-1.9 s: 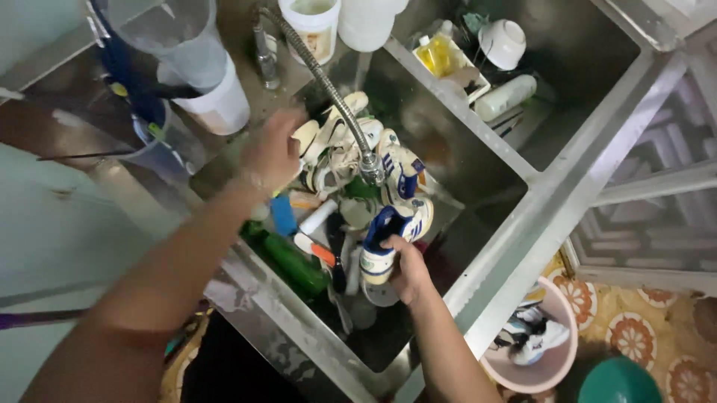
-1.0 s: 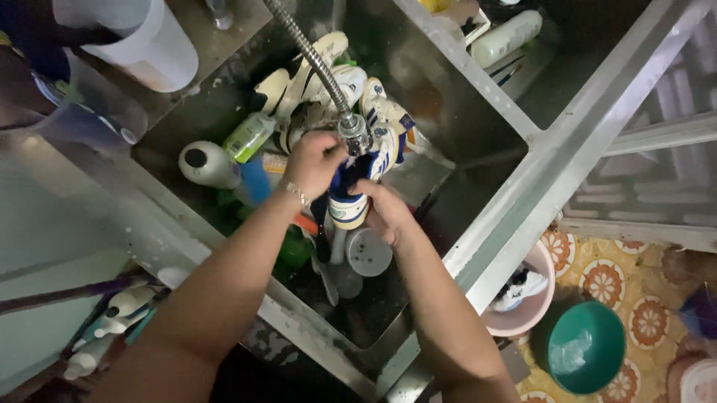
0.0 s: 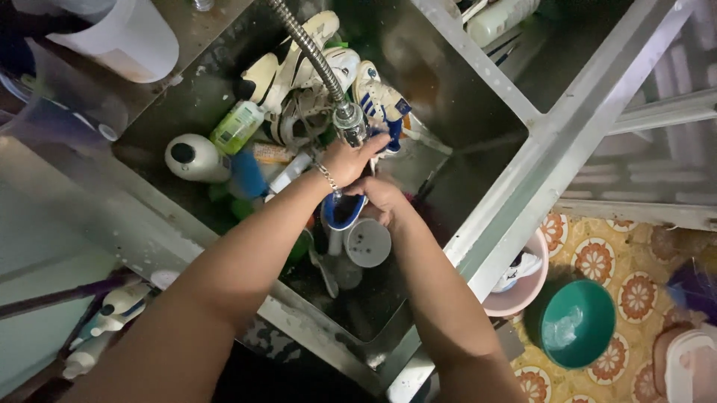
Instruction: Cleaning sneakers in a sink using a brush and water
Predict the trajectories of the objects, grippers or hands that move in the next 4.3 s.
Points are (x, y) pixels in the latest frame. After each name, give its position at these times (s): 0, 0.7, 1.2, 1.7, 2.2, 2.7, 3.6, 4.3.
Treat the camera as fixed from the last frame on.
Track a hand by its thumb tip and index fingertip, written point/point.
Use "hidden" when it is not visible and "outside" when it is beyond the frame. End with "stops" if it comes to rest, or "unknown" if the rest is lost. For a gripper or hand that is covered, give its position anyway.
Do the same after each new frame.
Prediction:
white sneaker with blue stripes: (350, 193) (355, 156) (364, 150) (362, 146) (340, 180) (320, 171) (243, 136) (316, 170)
black scrub brush: (318, 220) (318, 220) (318, 220) (318, 220) hidden hidden (305, 196) hidden
left hand: (394, 133)/(375, 138) (330, 176)/(319, 191) (261, 67)/(271, 18) (288, 90)/(269, 78) (316, 160)/(314, 180) (338, 188)/(321, 211) (184, 134)/(234, 118) (281, 181)/(303, 168)
right hand: (339, 195)/(345, 183) (343, 177)/(360, 146) (347, 167)/(364, 130) (372, 149)/(364, 143) (359, 161)/(337, 177) (343, 170)/(332, 170) (304, 214)/(321, 209) (367, 253)/(367, 242)

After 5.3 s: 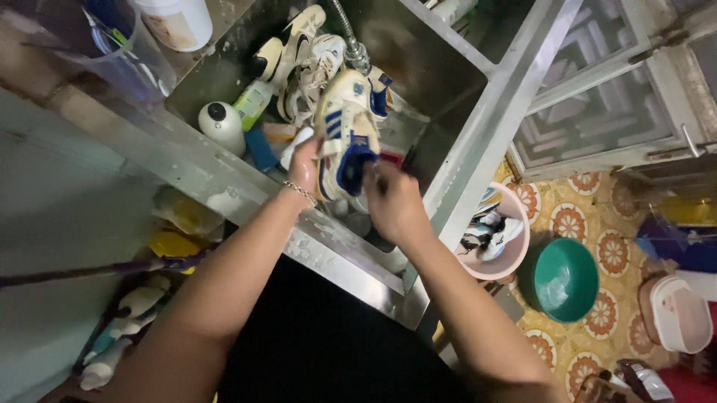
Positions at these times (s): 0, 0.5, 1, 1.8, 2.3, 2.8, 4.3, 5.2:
white sneaker with blue stripes: (346, 137) (360, 149) (359, 143) (358, 140) (366, 157) (365, 164) (355, 137) (359, 176)
black scrub brush: (375, 179) (381, 184) (381, 198) (380, 188) (385, 185) (390, 173) (373, 190) (385, 202)
left hand: (333, 128)/(340, 142) (348, 131)/(358, 155) (350, 130)/(353, 153) (334, 131)/(340, 157) (356, 146)/(356, 171) (362, 152)/(361, 171) (344, 130)/(347, 147) (351, 159)/(346, 187)
right hand: (367, 178)/(366, 177) (384, 182)/(378, 181) (377, 201)/(373, 197) (372, 194)/(368, 196) (382, 178)/(377, 173) (389, 171)/(383, 166) (369, 191)/(365, 192) (387, 213)/(383, 210)

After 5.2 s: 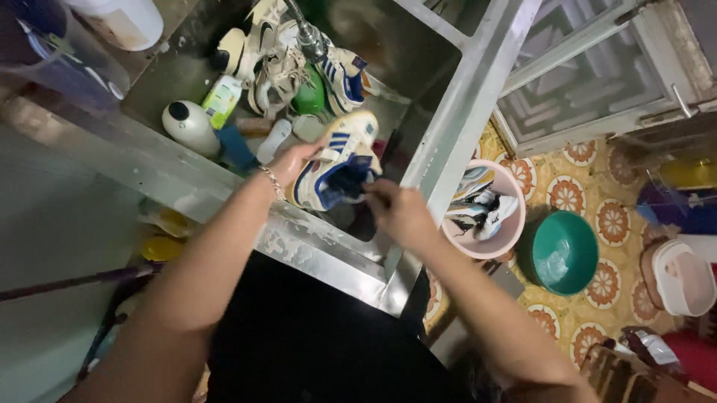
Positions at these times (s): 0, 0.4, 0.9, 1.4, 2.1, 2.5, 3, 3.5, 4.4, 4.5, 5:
white sneaker with blue stripes: (336, 162) (321, 238) (305, 241) (293, 254) (297, 251) (299, 250) (299, 248) (294, 245) (294, 246) (291, 246) (302, 248)
black scrub brush: (364, 187) (356, 246) (296, 250) (278, 258) (284, 257) (285, 258) (279, 254) (270, 253) (273, 251) (267, 250) (282, 249)
left hand: (326, 145)/(323, 174) (338, 205)/(350, 204) (294, 297)/(278, 213) (281, 268)/(289, 223) (280, 263)/(286, 222) (281, 264)/(291, 221) (277, 263)/(288, 218) (278, 262)/(288, 218) (281, 260)/(287, 217) (282, 258)/(288, 216) (283, 264)/(290, 218)
right hand: (367, 198)/(364, 195) (398, 245)/(390, 247) (338, 255)/(326, 252) (341, 263)/(305, 257) (356, 258)/(330, 253) (358, 253)/(332, 250) (350, 253)/(342, 254) (333, 266)/(317, 258) (332, 258)/(336, 263) (330, 262)/(334, 263) (350, 240)/(329, 244)

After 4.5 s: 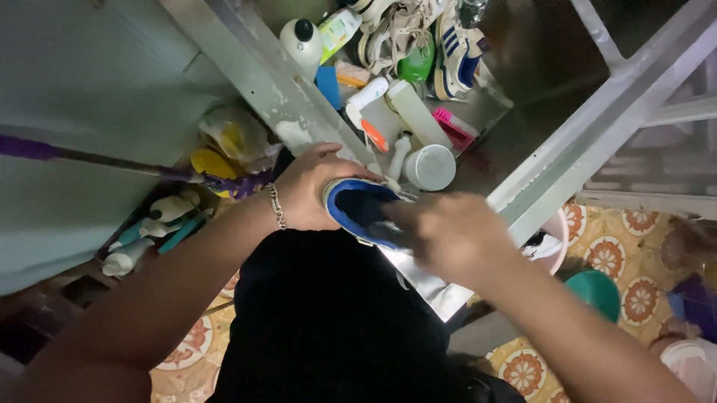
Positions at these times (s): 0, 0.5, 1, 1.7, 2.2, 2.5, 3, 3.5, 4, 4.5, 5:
white sneaker with blue stripes: (370, 210) (380, 217) (378, 215) (382, 216) (393, 221) (393, 217) (393, 222) (378, 209) stops
black scrub brush: (370, 209) (383, 214) (383, 215) (400, 217) (485, 195) (429, 94) (390, 77) stops
white brush with orange handle: (369, 129) (369, 129) (369, 129) (369, 129) (369, 129) (369, 129) (362, 121) (405, 211) (387, 207) (359, 200) (381, 202)
right hand: (415, 244)/(416, 246) (443, 228)/(415, 223) (425, 235)/(408, 234) (455, 236)/(429, 231) (517, 229)/(506, 223) (444, 122)/(437, 102) (370, 139)/(367, 128) (416, 242)/(416, 218) (405, 220)/(403, 211) (366, 213)/(358, 204) (401, 216)/(397, 208)

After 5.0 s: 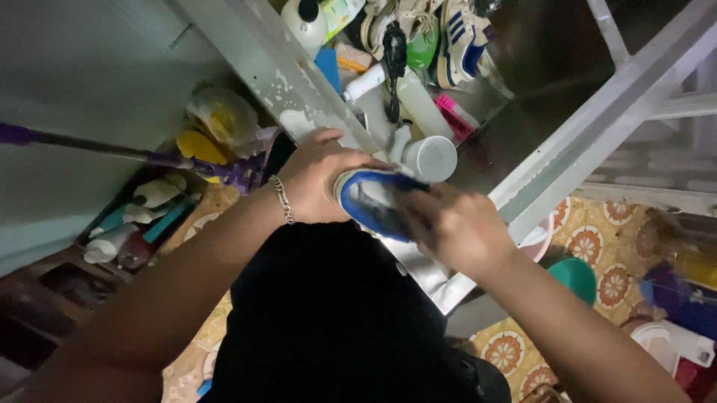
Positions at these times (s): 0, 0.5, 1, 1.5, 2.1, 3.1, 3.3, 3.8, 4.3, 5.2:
white brush with orange handle: (394, 203) (382, 206) (387, 202) (411, 214) (396, 209) (389, 209) (383, 192) (405, 209) (389, 200) (423, 211)
right hand: (409, 214)/(405, 205) (383, 219)/(374, 214) (391, 215)/(386, 210) (410, 228)/(408, 219) (394, 223)/(387, 220) (400, 230)/(382, 219) (380, 202)/(371, 196) (408, 229)/(402, 221) (378, 205)/(371, 201) (414, 224)/(412, 216)

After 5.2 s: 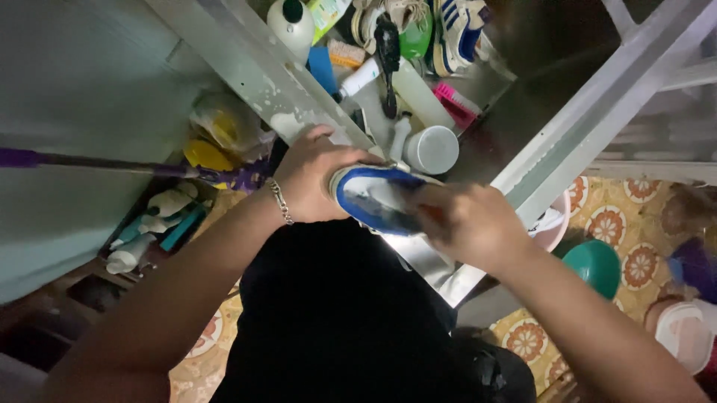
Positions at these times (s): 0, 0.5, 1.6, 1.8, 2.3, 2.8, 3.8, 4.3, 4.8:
white sneaker with blue stripes: (383, 199) (384, 198) (398, 192) (405, 187) (405, 157) (399, 100) (416, 91) (396, 43) (424, 50)
white brush with orange handle: (414, 206) (384, 197) (497, 201) (476, 196) (495, 152) (472, 140) (437, 119) (419, 150) (435, 147)
left hand: (357, 208)/(378, 163) (357, 207)/(380, 161) (368, 205)/(367, 166) (380, 205)/(376, 173) (375, 151)/(366, 151) (367, 84)/(384, 95) (399, 62)/(412, 81) (381, 44)/(373, 60) (404, 63)/(390, 35)
right hand: (413, 218)/(411, 210) (395, 204)/(388, 202) (475, 215)/(473, 212) (443, 206)/(468, 199) (441, 181)/(466, 165) (470, 166)/(478, 154) (429, 120)/(424, 123) (420, 159)/(427, 159) (441, 162)/(443, 149)

